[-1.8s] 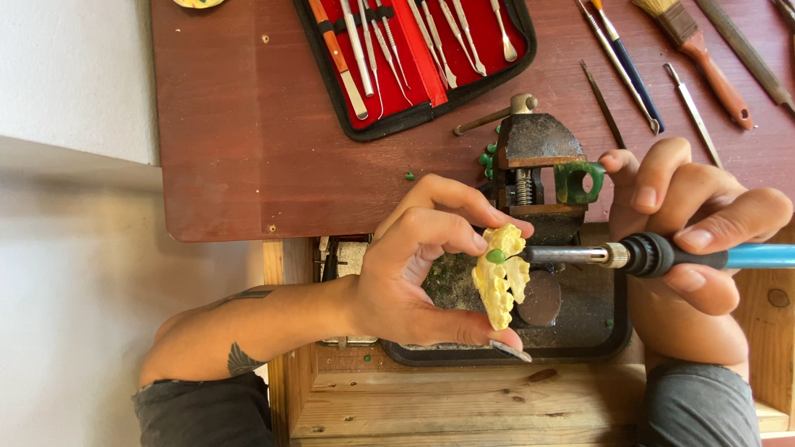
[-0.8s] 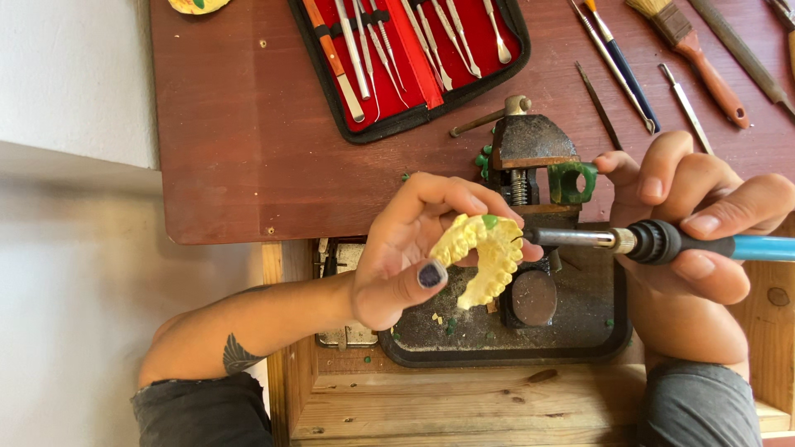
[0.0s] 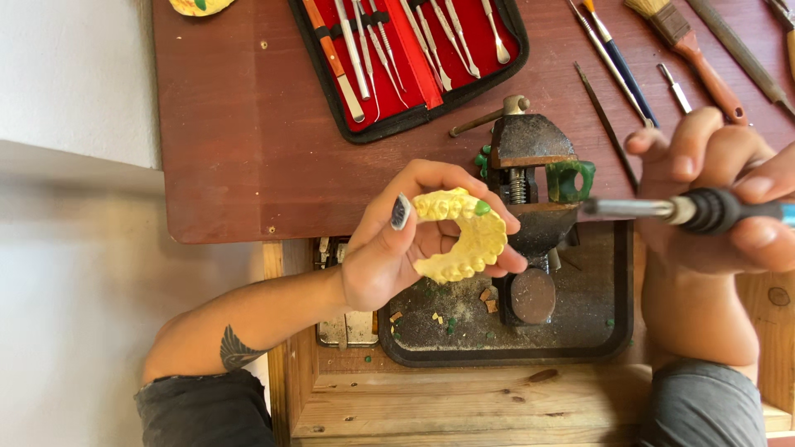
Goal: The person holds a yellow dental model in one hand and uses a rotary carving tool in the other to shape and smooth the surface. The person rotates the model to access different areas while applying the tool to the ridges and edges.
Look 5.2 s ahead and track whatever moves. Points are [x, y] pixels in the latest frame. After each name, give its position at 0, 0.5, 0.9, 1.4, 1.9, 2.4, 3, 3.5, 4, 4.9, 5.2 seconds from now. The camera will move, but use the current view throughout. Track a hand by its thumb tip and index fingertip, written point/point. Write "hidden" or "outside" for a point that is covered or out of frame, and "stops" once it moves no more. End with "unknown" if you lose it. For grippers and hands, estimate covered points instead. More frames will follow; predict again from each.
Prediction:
yellow dental model: [470, 232] [452, 260] [449, 276] [459, 264] [490, 267] [509, 277] [515, 248] [499, 198] [489, 203] [490, 206] [501, 221]
blue-handled soldering iron tool: [720, 211] [757, 116] [761, 117] [750, 127] [721, 126] [747, 112] [737, 130] [732, 145] [723, 154] [729, 148] [734, 156]
left hand: [408, 218]/[473, 195] [415, 259]/[484, 246] [424, 305]/[486, 258] [448, 307]/[470, 243] [488, 294]/[480, 272] [463, 301]/[516, 263] [472, 277]/[517, 226] [474, 211]/[482, 222] [469, 252]/[468, 187] [475, 256]/[476, 183] [485, 274]/[490, 200]
right hand: [752, 227]/[747, 197] [792, 119]/[776, 106] [778, 141]/[780, 106] [750, 153]/[771, 113] [703, 158]/[745, 110] [756, 123]/[754, 100] [716, 161]/[747, 113] [733, 168]/[740, 128] [712, 181]/[737, 141] [741, 161]/[730, 133] [751, 160]/[737, 138]

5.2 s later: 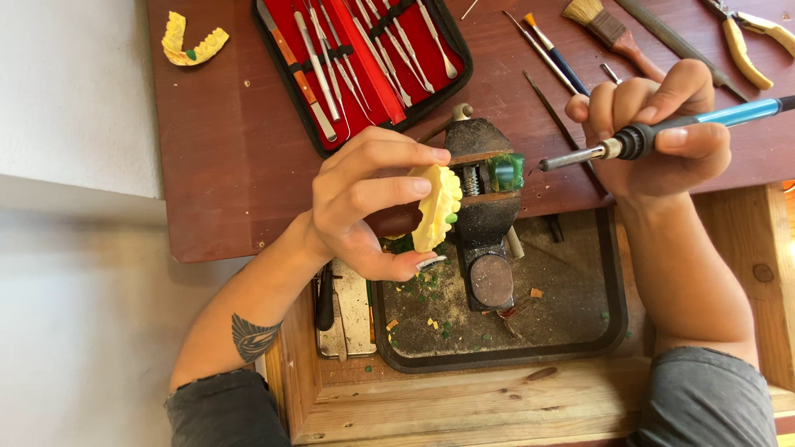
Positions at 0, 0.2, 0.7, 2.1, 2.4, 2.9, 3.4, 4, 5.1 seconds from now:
blue-handled soldering iron tool: [653, 137] [654, 138] [646, 151] [655, 145] [654, 145] [647, 146] [647, 146] [646, 148] [663, 197]
right hand: [668, 138]/[654, 120] [669, 139]/[658, 123] [663, 153]/[656, 137] [667, 139]/[664, 128] [668, 137]/[662, 127] [661, 138]/[658, 130] [658, 135]/[654, 131] [660, 136]/[658, 131] [688, 203]/[680, 180]

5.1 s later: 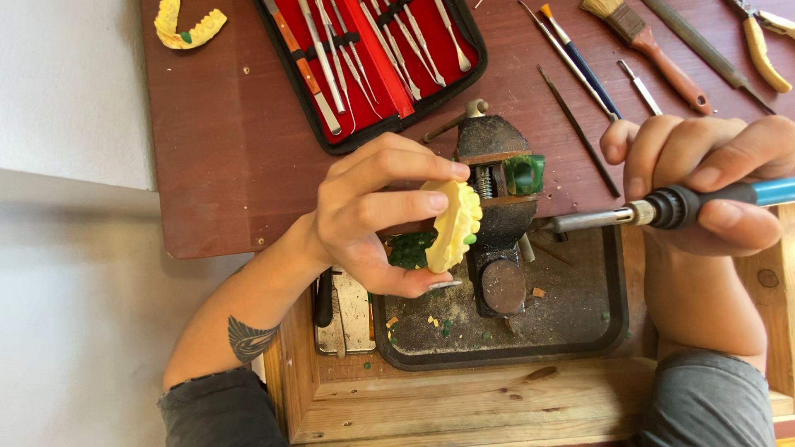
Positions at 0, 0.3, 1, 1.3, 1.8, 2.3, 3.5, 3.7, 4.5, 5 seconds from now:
yellow dental model: [456, 225] [467, 228] [464, 237] [469, 243] stops
blue-handled soldering iron tool: [688, 205] [686, 211] [644, 241] [652, 236] [646, 237] [641, 238] [641, 241] [641, 240] [642, 240] [652, 238]
left hand: [446, 274]/[440, 205] [462, 276]/[451, 211] [485, 278]/[443, 217] [490, 285]/[455, 215] stops
right hand: [714, 212]/[707, 187] [713, 216]/[703, 194] [670, 247]/[665, 225] [682, 244]/[676, 225] [670, 250]/[668, 231] [668, 247]/[664, 234] [669, 251]/[663, 235] [667, 249]/[666, 236] [668, 249]/[667, 236] [679, 248]/[673, 230]

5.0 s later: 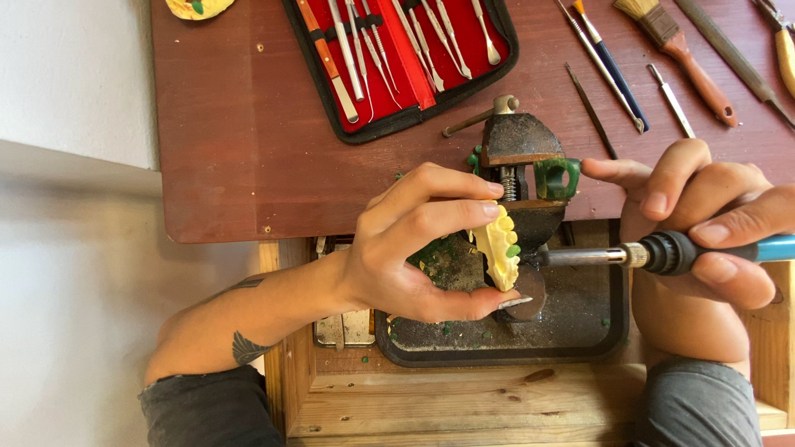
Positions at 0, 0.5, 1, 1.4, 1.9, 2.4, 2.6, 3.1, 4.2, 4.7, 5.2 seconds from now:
yellow dental model: [498, 246] [480, 241] [475, 243] stops
blue-handled soldering iron tool: [683, 252] [692, 233] [672, 226] [655, 231] [651, 234] [649, 240] [650, 240] [653, 244] [658, 247] [699, 248] [725, 227]
left hand: [517, 292]/[489, 212] [478, 292]/[476, 202] [476, 291]/[475, 205] [473, 297]/[475, 205] stops
right hand: [710, 264]/[708, 246] [707, 243]/[709, 219] [686, 233]/[677, 215] [661, 242]/[656, 221] [652, 248]/[653, 226] [648, 249]/[650, 232] [650, 250]/[653, 232] [653, 255]/[660, 237] [655, 257]/[663, 238] [717, 271]/[724, 235] [794, 235]/[755, 207]

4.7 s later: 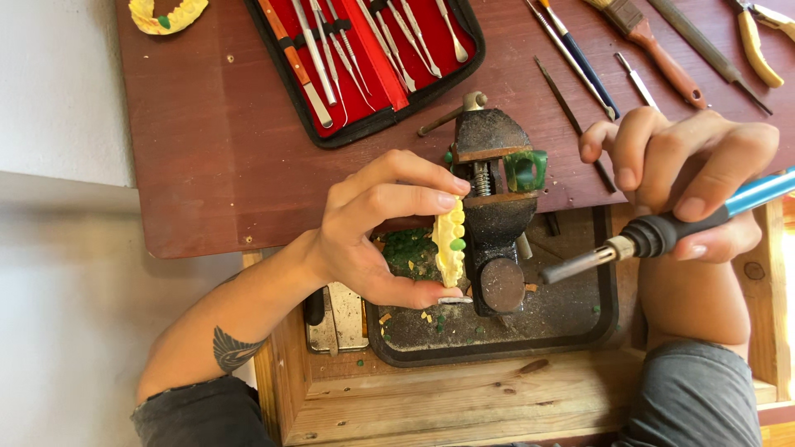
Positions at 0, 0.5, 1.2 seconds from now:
blue-handled soldering iron tool: [668, 230] [691, 207] [678, 135]
right hand: [686, 251]/[690, 215] [755, 211]/[718, 186] [700, 141]/[694, 117]

